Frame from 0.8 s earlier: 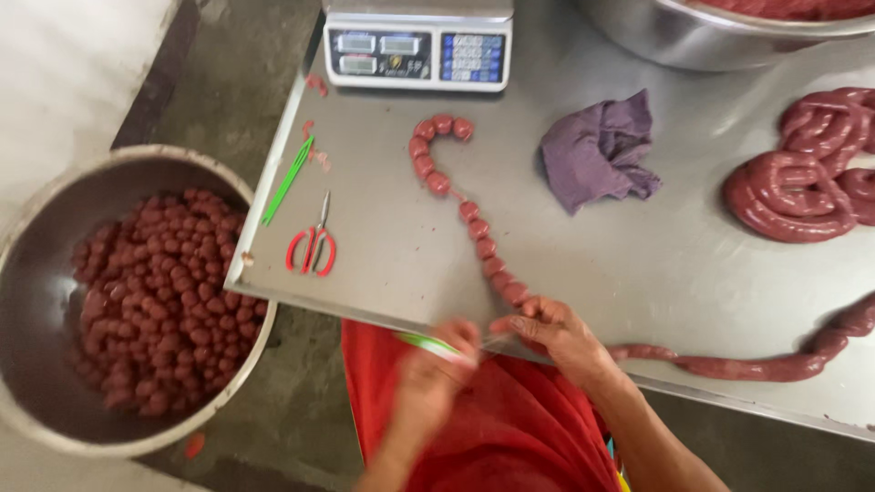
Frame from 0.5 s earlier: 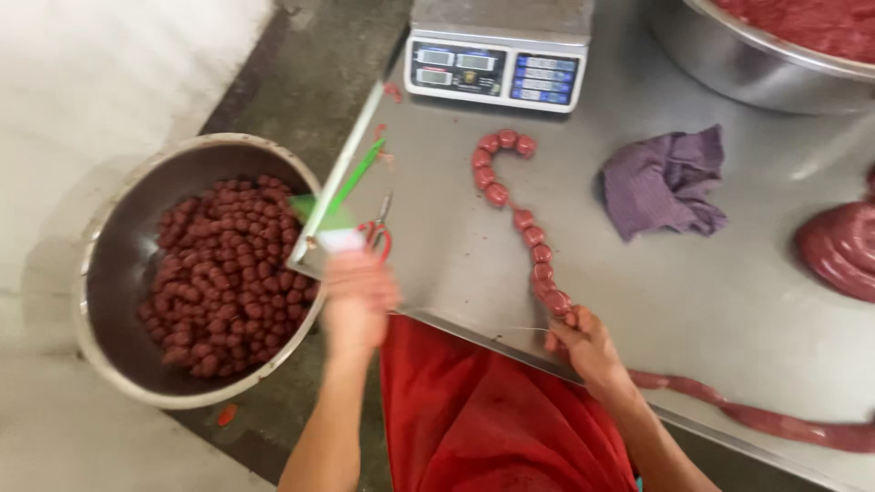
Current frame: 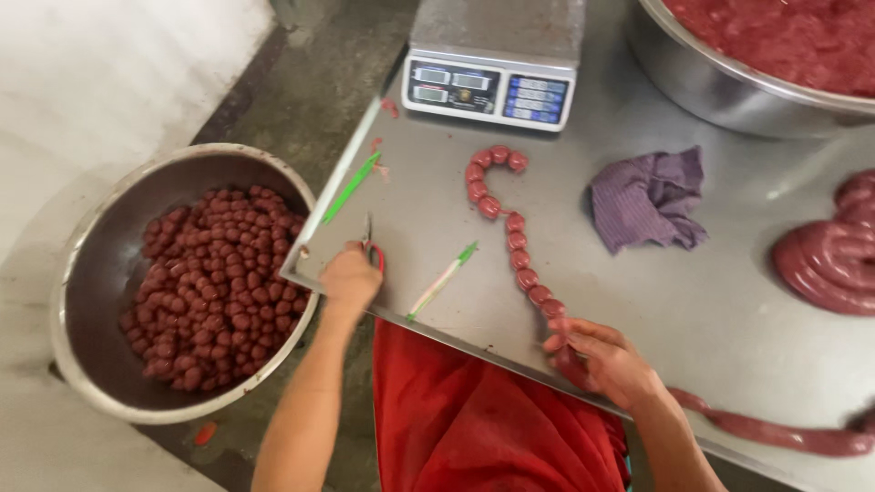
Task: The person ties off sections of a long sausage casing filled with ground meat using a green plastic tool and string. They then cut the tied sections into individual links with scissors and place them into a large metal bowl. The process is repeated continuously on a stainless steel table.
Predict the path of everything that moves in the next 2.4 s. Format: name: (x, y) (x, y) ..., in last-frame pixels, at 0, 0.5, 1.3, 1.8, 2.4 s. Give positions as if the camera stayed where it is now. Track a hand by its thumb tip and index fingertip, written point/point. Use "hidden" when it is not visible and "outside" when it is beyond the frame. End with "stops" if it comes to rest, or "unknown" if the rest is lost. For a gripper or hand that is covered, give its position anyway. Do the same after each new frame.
red-handled scissors: (370, 250) (513, 386) (524, 398) (390, 246) (355, 265)
chain of tied sausage links: (514, 221) (512, 226) (496, 233) (505, 214) (152, 269)
long untied sausage casing: (745, 426) (782, 442) hidden hidden hidden
left hand: (369, 266)/(361, 248) (516, 410)/(534, 378) (521, 401)/(536, 375) (403, 253)/(400, 248) (367, 274)/(359, 258)
right hand: (571, 336)/(554, 331) (572, 347)/(554, 335) (589, 359)/(569, 318) (506, 229)/(507, 226) (441, 271)/(432, 243)

